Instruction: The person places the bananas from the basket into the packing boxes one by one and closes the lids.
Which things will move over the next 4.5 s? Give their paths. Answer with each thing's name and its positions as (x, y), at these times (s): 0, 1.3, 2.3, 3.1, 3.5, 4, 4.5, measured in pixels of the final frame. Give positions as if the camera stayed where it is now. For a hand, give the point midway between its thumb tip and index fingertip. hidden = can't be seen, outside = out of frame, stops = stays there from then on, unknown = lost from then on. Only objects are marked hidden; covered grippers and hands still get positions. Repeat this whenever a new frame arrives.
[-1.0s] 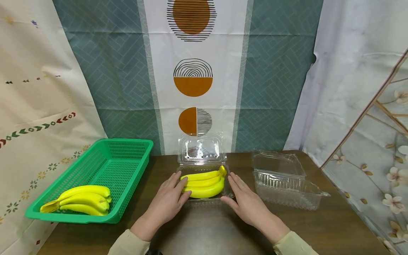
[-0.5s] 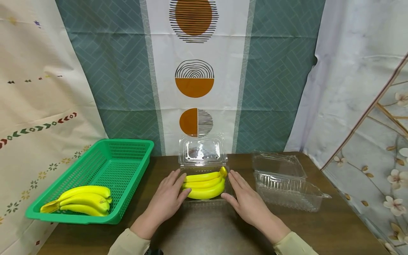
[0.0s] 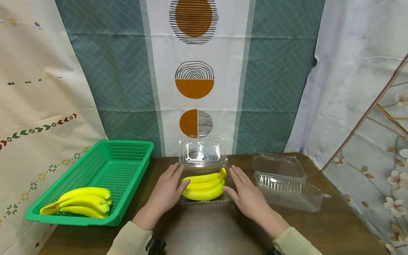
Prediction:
left hand: (184, 175) (180, 160) (179, 159) (181, 160) (181, 159) (180, 156) (178, 156)
right hand: (225, 179) (221, 159) (225, 154) (225, 155) unknown

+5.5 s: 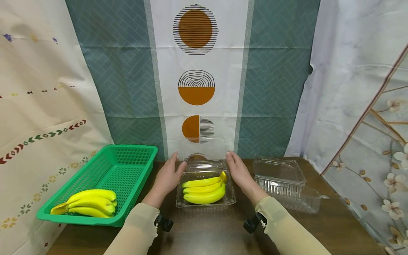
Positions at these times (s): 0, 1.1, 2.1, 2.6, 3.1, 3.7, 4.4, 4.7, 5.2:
left hand: (178, 158) (177, 158) (177, 163) (176, 165) (176, 168) (176, 171) (176, 173) stops
right hand: (227, 152) (231, 153) (232, 158) (231, 160) (232, 162) (232, 165) (231, 168) (232, 170) (233, 172)

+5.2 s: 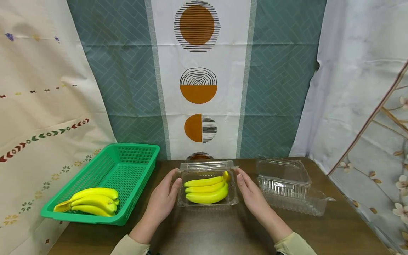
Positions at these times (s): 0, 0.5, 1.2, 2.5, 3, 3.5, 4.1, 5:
left hand: (178, 174) (177, 176) (177, 178) (180, 182) (180, 184) (181, 184) (181, 186) (182, 187)
right hand: (235, 172) (235, 173) (234, 174) (233, 177) (232, 179) (231, 181) (231, 183) (230, 185)

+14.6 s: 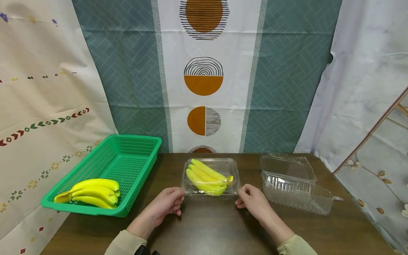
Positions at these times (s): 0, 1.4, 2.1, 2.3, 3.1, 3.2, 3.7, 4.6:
left hand: (181, 196) (178, 195) (179, 195) (180, 194) (179, 189) (178, 187) (178, 182) (184, 179)
right hand: (237, 194) (236, 195) (236, 195) (236, 195) (235, 188) (235, 186) (236, 182) (228, 185)

